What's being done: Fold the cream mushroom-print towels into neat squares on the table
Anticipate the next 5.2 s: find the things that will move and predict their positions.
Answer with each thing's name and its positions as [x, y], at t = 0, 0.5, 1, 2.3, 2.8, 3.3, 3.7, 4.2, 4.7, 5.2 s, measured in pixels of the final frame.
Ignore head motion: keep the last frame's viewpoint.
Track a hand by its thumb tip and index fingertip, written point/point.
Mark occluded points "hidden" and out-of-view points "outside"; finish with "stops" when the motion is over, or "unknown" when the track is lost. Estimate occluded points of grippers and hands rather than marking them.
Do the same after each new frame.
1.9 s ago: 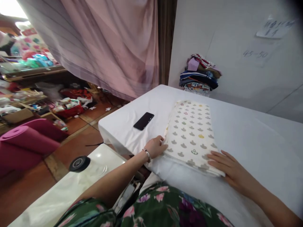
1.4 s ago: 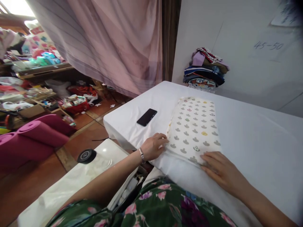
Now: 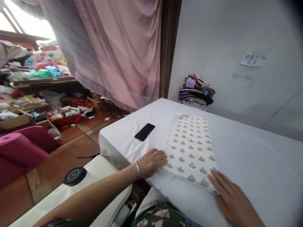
cream mushroom-print towel: [190, 144] [208, 151] [211, 154] [208, 153] stops
left hand: [159, 165]/[168, 164] [195, 197]/[196, 191] [212, 156]/[209, 151] [178, 121]/[176, 120] [181, 135]/[177, 136] [183, 144]/[181, 145] [186, 156]/[189, 155] [189, 155]/[192, 156] [187, 157]/[189, 158] [188, 156]/[188, 157]

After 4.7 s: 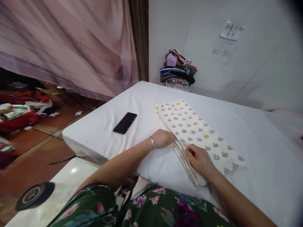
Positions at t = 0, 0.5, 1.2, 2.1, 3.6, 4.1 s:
left hand: [173, 142]/[174, 142] [173, 141]/[174, 142] [173, 140]/[175, 141] [173, 142]/[175, 142] [175, 147]/[176, 147] [175, 143]/[178, 140]
right hand: [187, 151]/[187, 155] [183, 154]/[183, 156] [183, 152]/[183, 155] [185, 150]/[184, 153] [180, 156]/[183, 155] [184, 153]/[185, 157]

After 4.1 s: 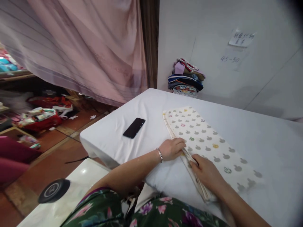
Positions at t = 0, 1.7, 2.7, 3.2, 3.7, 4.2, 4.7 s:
cream mushroom-print towel: [199, 141] [197, 139] [195, 140] [195, 137] [201, 129] [204, 128] [206, 133]
left hand: [182, 151]/[186, 147] [168, 114]/[163, 113] [170, 112]/[165, 108] unknown
right hand: [192, 162]/[193, 166] [190, 187]/[187, 164] [212, 132]/[213, 130] [206, 118]/[208, 114] [219, 120]/[222, 120] [238, 144]/[238, 144] [236, 155]/[232, 152]

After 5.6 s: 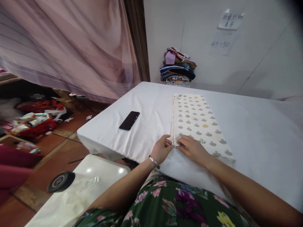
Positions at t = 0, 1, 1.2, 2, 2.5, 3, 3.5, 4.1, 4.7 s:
left hand: [173, 147]/[171, 137] [174, 145]/[172, 142] [176, 151]/[175, 146] [169, 150]/[173, 150] [171, 143]/[169, 138] [169, 144]/[173, 136] [180, 133]/[182, 123] [186, 122]/[180, 116] [183, 101]/[176, 97]
right hand: [178, 147]/[178, 146] [181, 143]/[181, 144] [182, 142]/[182, 144] [178, 148]/[177, 149] [178, 149]/[175, 149] [200, 138]/[195, 132] [202, 132]/[202, 123] [202, 125]/[204, 119] [193, 106]/[196, 102]

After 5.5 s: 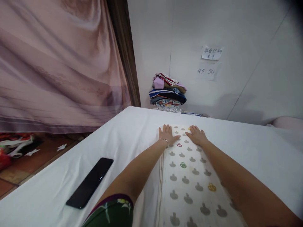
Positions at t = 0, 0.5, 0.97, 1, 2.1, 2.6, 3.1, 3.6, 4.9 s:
cream mushroom-print towel: [191, 169] [191, 169] [191, 169] [191, 169] [189, 177] [190, 178] [189, 178] [190, 178] [190, 174]
right hand: [187, 132]/[189, 127] [187, 133]/[189, 128] [192, 161]/[192, 149] [192, 161]/[192, 149] [168, 156]/[169, 159] [168, 157]/[168, 159] [168, 161]/[168, 163] [165, 158]/[165, 159] [167, 158]/[168, 149]

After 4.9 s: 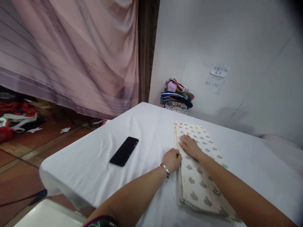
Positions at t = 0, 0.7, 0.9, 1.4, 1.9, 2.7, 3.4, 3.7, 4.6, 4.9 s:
left hand: [179, 155]/[179, 158] [181, 156]/[181, 159] [179, 156]/[182, 156] [183, 158]/[182, 160] [181, 159]/[179, 161] [185, 160]/[186, 161] [180, 162]/[183, 162] [179, 162]/[182, 161] [178, 164]/[183, 161] [178, 164]/[182, 161]
right hand: [180, 144]/[180, 138] [183, 145]/[182, 140] [186, 153]/[185, 146] [186, 155]/[185, 147] [183, 158]/[184, 148] [197, 160]/[196, 149] [219, 170]/[217, 160] [218, 160]/[217, 152] [183, 130]/[183, 126] [175, 127]/[176, 123]

